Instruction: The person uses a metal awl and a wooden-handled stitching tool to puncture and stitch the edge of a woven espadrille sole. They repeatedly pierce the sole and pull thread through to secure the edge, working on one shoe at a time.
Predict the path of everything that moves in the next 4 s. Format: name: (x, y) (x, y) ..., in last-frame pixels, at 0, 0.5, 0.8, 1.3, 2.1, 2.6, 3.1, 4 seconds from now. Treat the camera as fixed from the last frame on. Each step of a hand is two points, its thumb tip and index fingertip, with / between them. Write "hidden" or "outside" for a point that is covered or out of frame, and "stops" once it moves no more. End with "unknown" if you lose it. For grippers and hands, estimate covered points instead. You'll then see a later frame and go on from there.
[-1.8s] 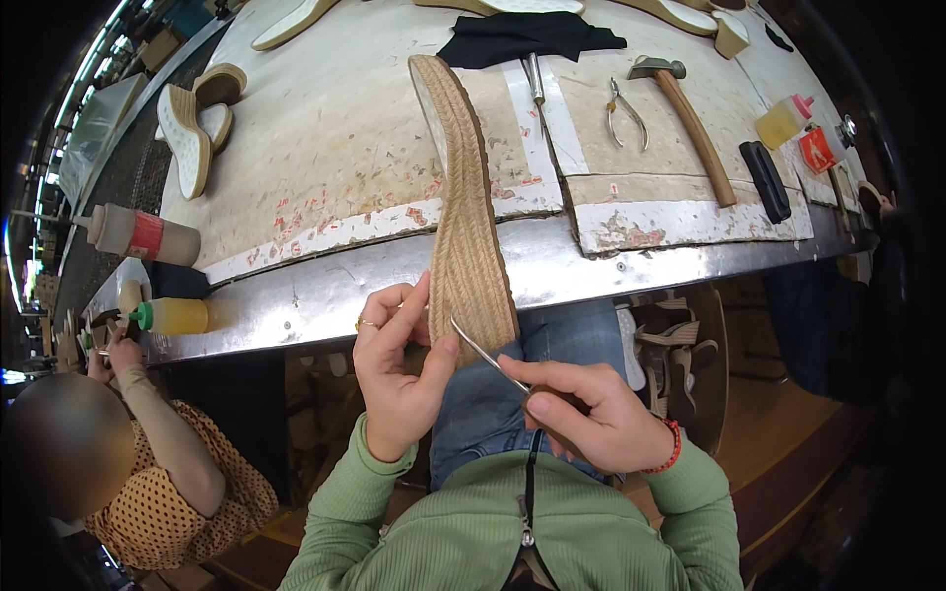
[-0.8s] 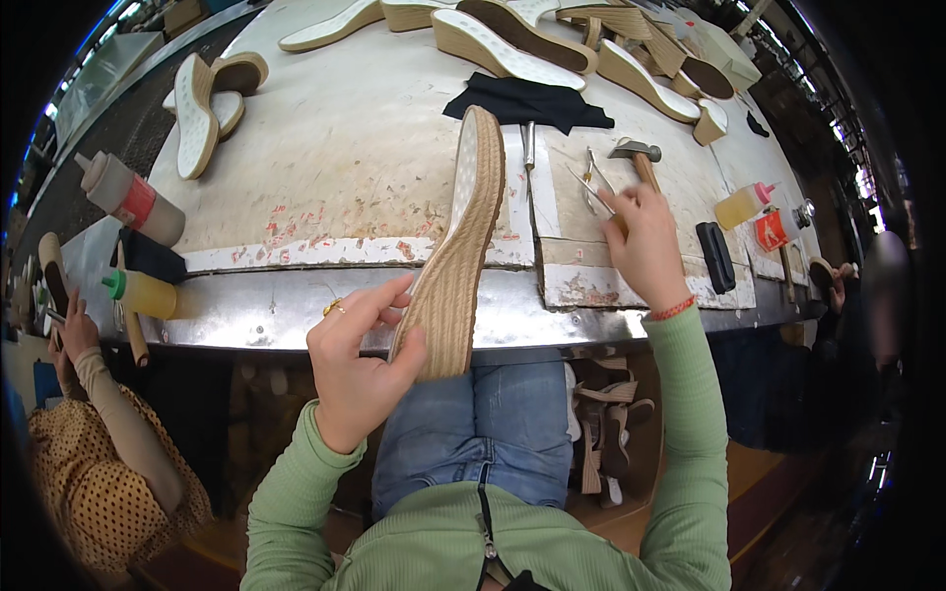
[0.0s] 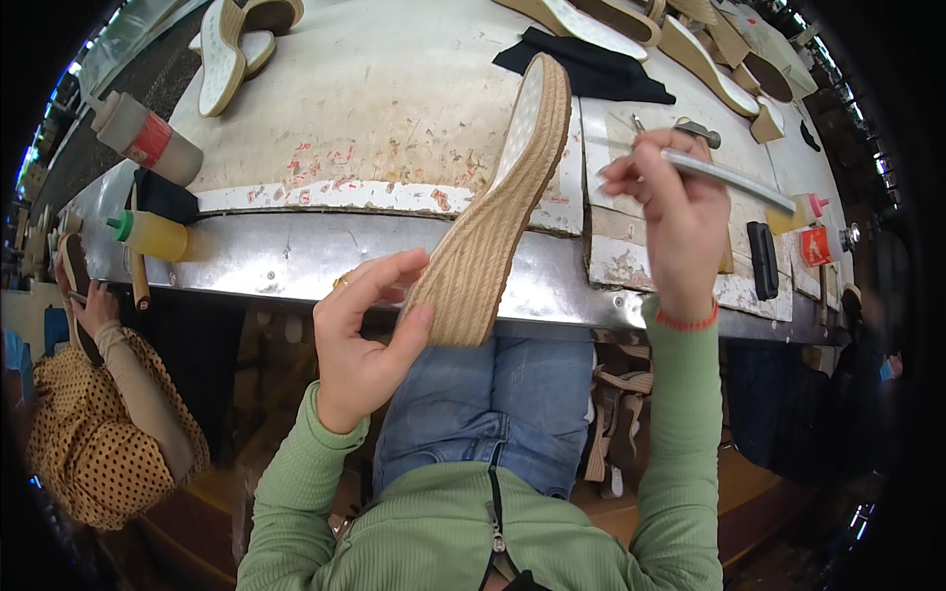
woven espadrille wedge sole: (504, 210) (511, 205) (507, 206) (501, 202) (509, 205) (508, 202) (504, 195) (524, 158)
metal awl with steel handle: (707, 171) (581, 259) (564, 249) (544, 209) (557, 227) (550, 216) (549, 207) (529, 185)
right hand: (645, 153)/(633, 138) (494, 291)/(498, 269) (484, 285)/(510, 249) (469, 268)/(501, 221) (472, 274)/(502, 233) (464, 268)/(498, 218) (464, 265)/(494, 215) (456, 256)/(480, 202)

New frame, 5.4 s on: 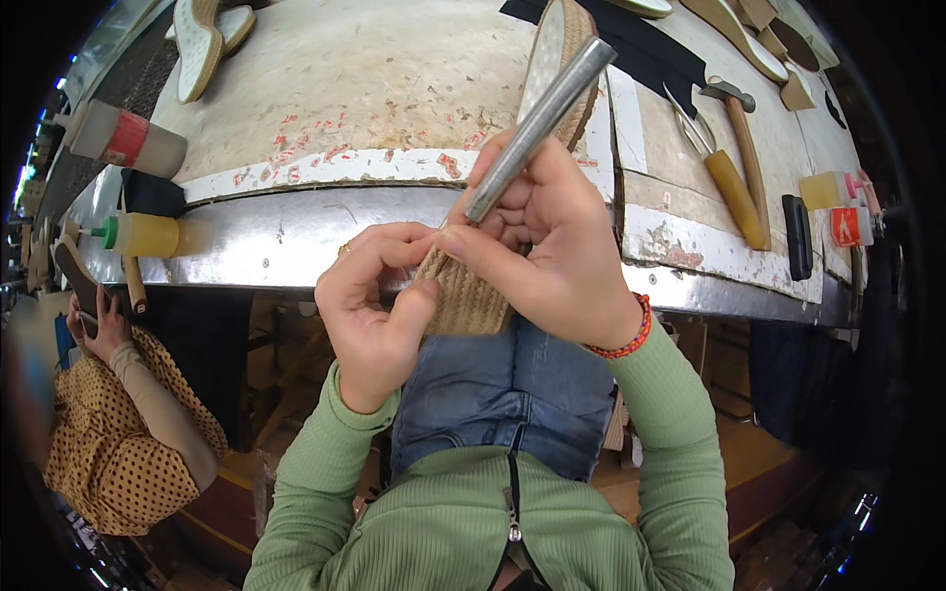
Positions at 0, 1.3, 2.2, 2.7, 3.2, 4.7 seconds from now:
woven espadrille wedge sole: (540, 96) (551, 84) (510, 173) (536, 111) (520, 165) (523, 171)
metal awl with steel handle: (528, 145) (535, 143) (586, 167) (546, 142) (594, 197) (594, 238)
left hand: (427, 283)/(430, 245) (428, 270)/(431, 243) (441, 306)/(439, 244) (445, 279)/(441, 234) (448, 287)/(451, 222) (436, 274)/(437, 221)
right hand: (450, 239)/(480, 168) (452, 233)/(473, 163) (496, 231)/(526, 168) (479, 217)/(510, 152) (499, 250)/(534, 198) (486, 254)/(538, 219)

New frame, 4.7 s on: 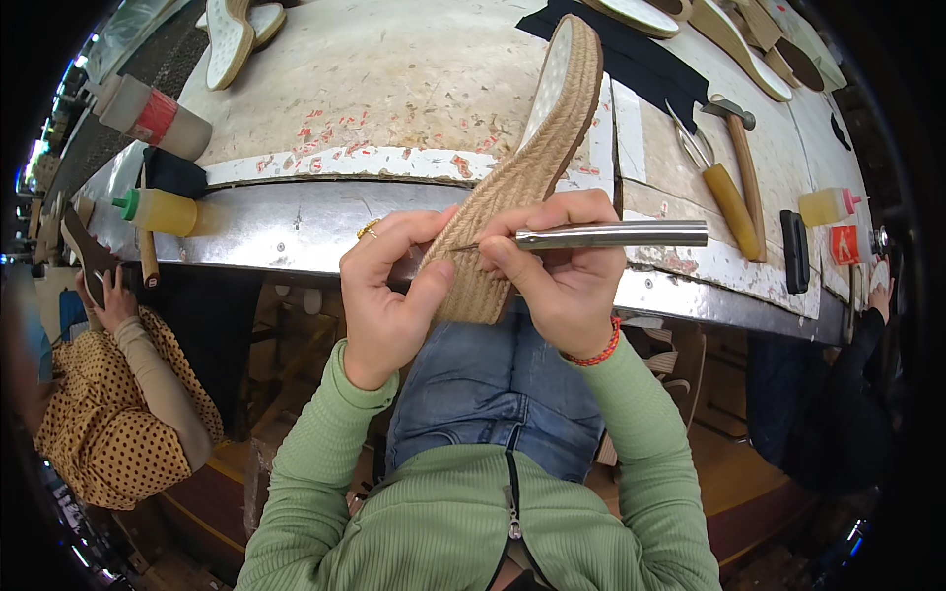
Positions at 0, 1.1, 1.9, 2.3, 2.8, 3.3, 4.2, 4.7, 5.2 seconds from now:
woven espadrille wedge sole: (529, 174) (563, 101) (556, 104) (558, 117) (529, 161) (534, 157) (559, 121) stops
metal awl with steel handle: (591, 236) (501, 114) (554, 144) (568, 155) (589, 171) (587, 187) (570, 162) (574, 156) (565, 155)
left hand: (443, 266)/(447, 217) (427, 257)/(445, 220) (439, 262)/(451, 223) (441, 259)/(454, 220) (441, 259)/(454, 220) (443, 261)/(451, 219) (439, 263)/(447, 223) (428, 249)/(445, 220) (437, 254)/(445, 222)
right hand: (491, 247)/(541, 217) (452, 190)/(473, 134) (475, 212)/(500, 162) (479, 217)/(506, 161) (495, 224)/(533, 170) (484, 233)/(525, 184) (475, 220)/(507, 167) stops

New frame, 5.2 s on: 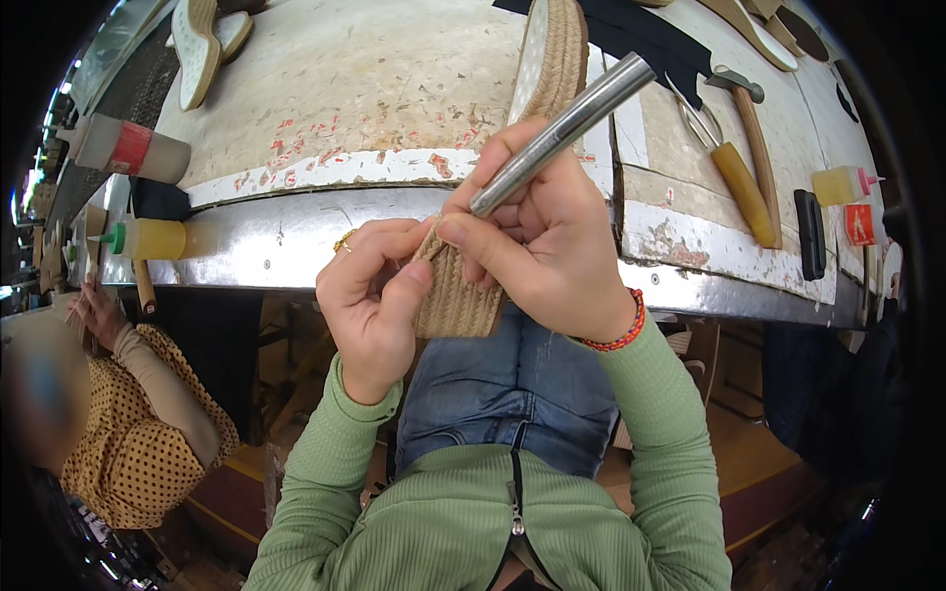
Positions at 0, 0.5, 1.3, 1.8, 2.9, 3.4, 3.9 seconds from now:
woven espadrille wedge sole: (538, 100) (539, 100) (542, 93) (513, 172) (507, 170) (512, 158) (510, 159)
metal awl with steel handle: (548, 146) (555, 147) (554, 142) (705, 238) (583, 228) (585, 213) (584, 214)
left hand: (419, 263)/(426, 228) (430, 268)/(428, 226) (427, 257)/(432, 226) (355, 259)/(389, 232) (439, 271)/(430, 227) (429, 261)/(422, 222) (420, 260)/(422, 228)
right hand: (454, 222)/(486, 169) (457, 221)/(485, 164) (466, 202)/(497, 149) (610, 230)/(650, 196) (476, 248)/(513, 208) (476, 237)/(501, 204) (466, 242)/(495, 206)

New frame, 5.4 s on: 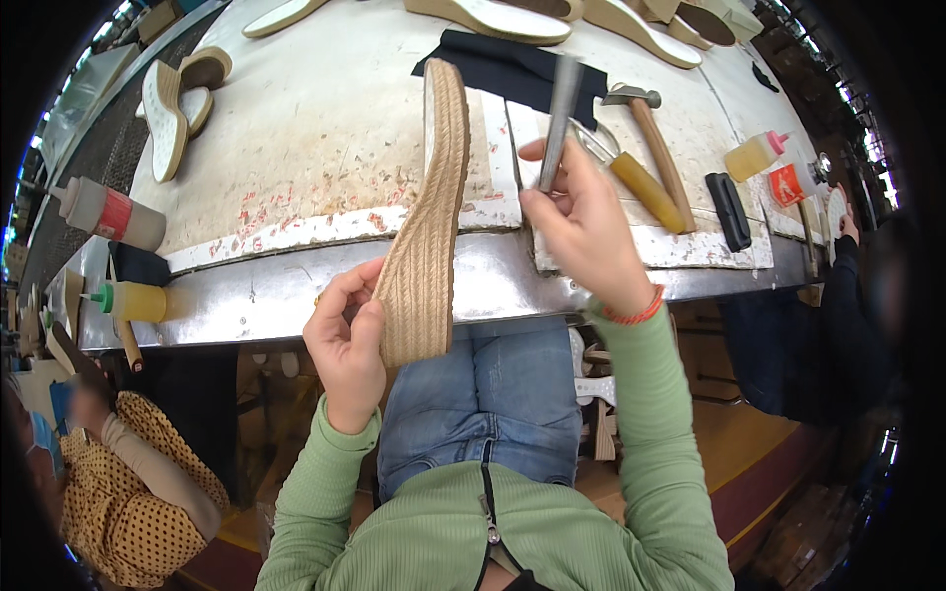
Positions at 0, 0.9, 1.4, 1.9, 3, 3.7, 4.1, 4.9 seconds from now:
woven espadrille wedge sole: (435, 219) (432, 225) (438, 227) (441, 229) (447, 232) (448, 236) stops
wooden-handled stitching tool: (628, 170) (574, 313) (499, 405) (475, 414) (479, 418) (470, 423) (475, 423) (538, 374)
left hand: (374, 304)/(380, 264) (382, 305)/(386, 261) (394, 319)/(396, 260) (394, 318)/(395, 260) (403, 320)/(400, 273) (402, 308)/(402, 264) (400, 313)/(408, 272) (399, 310)/(402, 266)
right hand: (527, 192)/(531, 166) (582, 336)/(587, 284) (491, 430)/(484, 353) (477, 431)/(457, 363) (481, 444)/(462, 376) (480, 428)/(453, 374) (483, 431)/(458, 379) (537, 392)/(527, 332)

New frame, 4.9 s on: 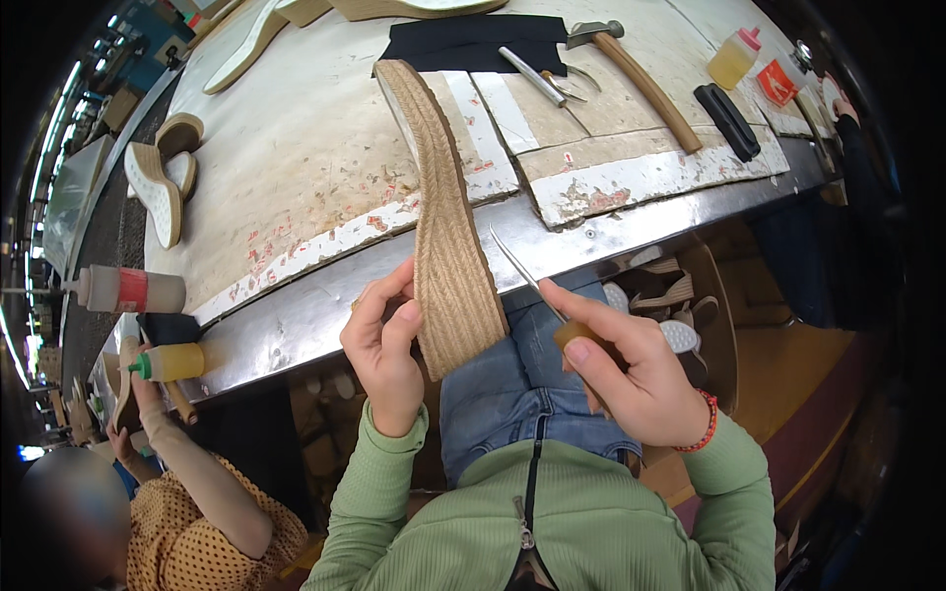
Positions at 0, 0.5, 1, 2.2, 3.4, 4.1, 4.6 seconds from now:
woven espadrille wedge sole: (443, 225) (442, 216) (445, 210) (437, 211) (429, 210) stops
wooden-handled stitching tool: (571, 334) (553, 363) (588, 170) (508, 94) stops
metal awl with steel handle: (540, 83) (540, 83) (540, 83) (490, 170) (470, 202) (474, 207) (454, 195)
left hand: (416, 304)/(409, 261) (419, 331)/(406, 275) (411, 314)/(396, 267) (411, 311)/(388, 268) (398, 309)/(387, 269) (399, 310)/(391, 273) (409, 302)/(396, 273)
right hand: (572, 353)/(548, 294) (554, 377)/(517, 328) (595, 200)/(563, 133) (436, 250)/(439, 194) (412, 268)/(428, 220) (413, 277)/(426, 225) (405, 278)/(404, 221)

